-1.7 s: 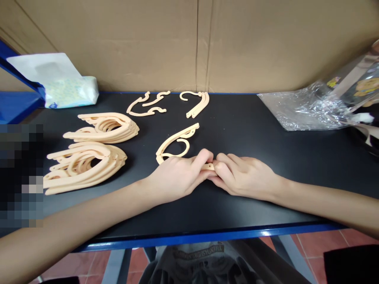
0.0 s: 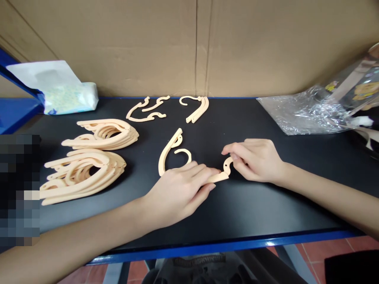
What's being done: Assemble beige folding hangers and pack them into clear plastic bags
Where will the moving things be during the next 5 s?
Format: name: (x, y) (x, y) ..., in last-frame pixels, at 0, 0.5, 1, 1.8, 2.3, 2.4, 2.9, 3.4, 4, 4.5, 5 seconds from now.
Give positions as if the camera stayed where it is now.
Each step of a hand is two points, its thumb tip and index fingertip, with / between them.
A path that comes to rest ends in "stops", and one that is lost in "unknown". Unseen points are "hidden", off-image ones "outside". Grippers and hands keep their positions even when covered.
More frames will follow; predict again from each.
beige folding hanger: (175, 162) (191, 178) (190, 177) (195, 164) (200, 161) (204, 163) (179, 159) (176, 155) (172, 159) (177, 160) (177, 160)
beige hanger end piece: (229, 163) (225, 156) (215, 151) (210, 154) (216, 154) (220, 156) (240, 161) (243, 170) (245, 181) (267, 160) (264, 160)
left hand: (212, 184)/(220, 177) (190, 156)/(193, 137) (187, 153)/(194, 137) (180, 156)/(196, 142) (196, 160)/(195, 144) (202, 170)/(207, 155) (217, 189)/(215, 169) (226, 175)/(221, 179) (232, 185)/(221, 189) (240, 195)/(226, 198) (238, 196)/(227, 198)
right hand: (234, 153)/(227, 156) (229, 147)/(225, 151) (214, 172)/(217, 158) (228, 158)/(208, 150) (219, 154)/(218, 141) (220, 155)/(217, 140) (242, 165)/(235, 159) (236, 176)/(236, 180) (232, 183)/(241, 189) (250, 169)/(264, 185) (253, 137)/(248, 159)

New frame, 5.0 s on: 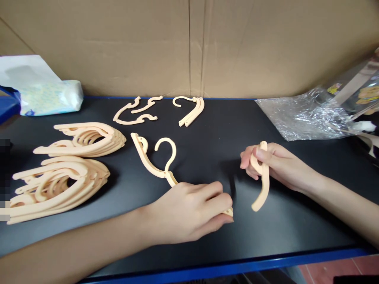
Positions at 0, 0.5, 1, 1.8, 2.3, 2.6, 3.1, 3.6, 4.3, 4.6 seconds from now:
beige folding hanger: (165, 171) (164, 165) (167, 165) (166, 163) (165, 161) (168, 165) (168, 165) (168, 168) (170, 166) (198, 140)
beige hanger end piece: (262, 175) (247, 196) (241, 200) (242, 199) (242, 204) (246, 207) (244, 205) (234, 198) (242, 194) (262, 150)
left hand: (232, 216)/(220, 216) (223, 197)/(220, 200) (227, 201)/(217, 204) (226, 195)/(215, 198) (225, 196)/(216, 199) (226, 203)/(217, 209) (227, 202)/(216, 204) (226, 195)/(228, 185) (226, 196)/(222, 188) (196, 186)/(203, 161)
right hand: (250, 148)/(244, 171) (235, 191)/(241, 197) (232, 201)/(233, 201) (231, 192)/(237, 194) (232, 200)/(237, 203) (231, 203)/(240, 201) (229, 200)/(237, 201) (243, 196)/(232, 202) (233, 195)/(228, 186) (252, 155)/(243, 153)

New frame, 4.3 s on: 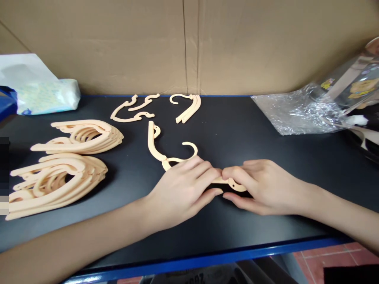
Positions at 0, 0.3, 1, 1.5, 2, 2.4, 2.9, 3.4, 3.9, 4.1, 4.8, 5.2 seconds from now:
beige folding hanger: (166, 161) (194, 135) (191, 165) (194, 164) (204, 160) (187, 162) (186, 191) (186, 191) (181, 179) (175, 166) (186, 173) (187, 172)
beige hanger end piece: (238, 186) (257, 143) (218, 147) hidden hidden hidden hidden hidden hidden hidden hidden hidden
left hand: (221, 188)/(218, 181) (192, 180)/(199, 156) (178, 167)/(193, 159) (180, 175)/(193, 169) (174, 178)/(204, 177) (181, 178)/(196, 157) (183, 206)/(201, 172) (188, 206)/(194, 170) (180, 170)/(180, 156) (180, 164)/(171, 144) (180, 180)/(192, 156) (186, 185)/(186, 162)
right hand: (229, 188)/(224, 179) (247, 149)/(239, 148) (238, 162)/(218, 162) (235, 164)/(218, 165) (227, 171)/(215, 165) (224, 192)/(210, 187) (224, 184)/(210, 173) (225, 181)/(211, 171) unknown

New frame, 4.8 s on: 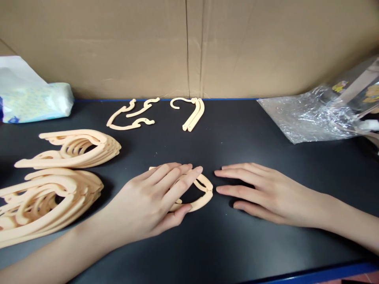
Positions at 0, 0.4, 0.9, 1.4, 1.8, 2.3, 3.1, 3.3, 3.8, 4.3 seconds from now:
beige folding hanger: (192, 192) (192, 188) (197, 173) (197, 174) (201, 180) (201, 180) (198, 175) (197, 180) (195, 184) (195, 188)
left hand: (185, 199)/(198, 171) (193, 204)/(191, 177) (189, 196)/(197, 164) (187, 192)/(188, 162) (187, 198)/(193, 169) (188, 200)/(193, 172) (182, 190)/(191, 169) (182, 195)/(192, 172) (187, 203)/(193, 172) (190, 208)/(193, 178)
right hand: (236, 203)/(218, 192) (235, 236)/(210, 199) (235, 192)/(219, 167) (236, 190)/(221, 170) (238, 195)/(227, 186) (238, 195)/(227, 189) (239, 191)/(227, 186) (238, 193)/(224, 184) (237, 200)/(223, 192) (237, 201)/(222, 193)

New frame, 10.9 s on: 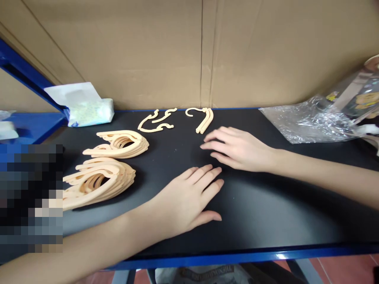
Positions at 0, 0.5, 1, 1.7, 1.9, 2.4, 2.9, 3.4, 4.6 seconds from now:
beige hanger end piece: (158, 129) (156, 130) (168, 149) (202, 165) (201, 168) (213, 183) (223, 203) stops
beige hanger end piece: (147, 118) (147, 118) (175, 132) (191, 155) (196, 162) (206, 177) (207, 197) stops
beige hanger hook: (192, 110) (192, 110) (192, 110) (191, 142) (195, 143) (204, 156) (212, 163) (211, 173) (211, 173)
curved beige hanger arm: (204, 121) (204, 121) (204, 121) (202, 117) (206, 123) (216, 148) (213, 149) (208, 151) (185, 140)
curved beige hanger arm: (209, 121) (209, 121) (209, 121) (209, 116) (211, 118) (218, 143) stops
left hand: (224, 217)/(220, 184) (223, 208)/(222, 186) (219, 201)/(219, 191) (203, 172)/(204, 155) (204, 173)/(202, 152) (210, 180)/(221, 160) (208, 171)/(211, 161) (197, 163)/(206, 155) (173, 139)/(172, 131)
right hand: (213, 154)/(203, 149) (155, 130)/(153, 125) (179, 139)/(168, 142) (197, 132)/(190, 133) (209, 136)/(202, 132) (234, 157)/(221, 159) (225, 171)/(219, 167) (222, 176)/(214, 169) (207, 192)/(207, 176)

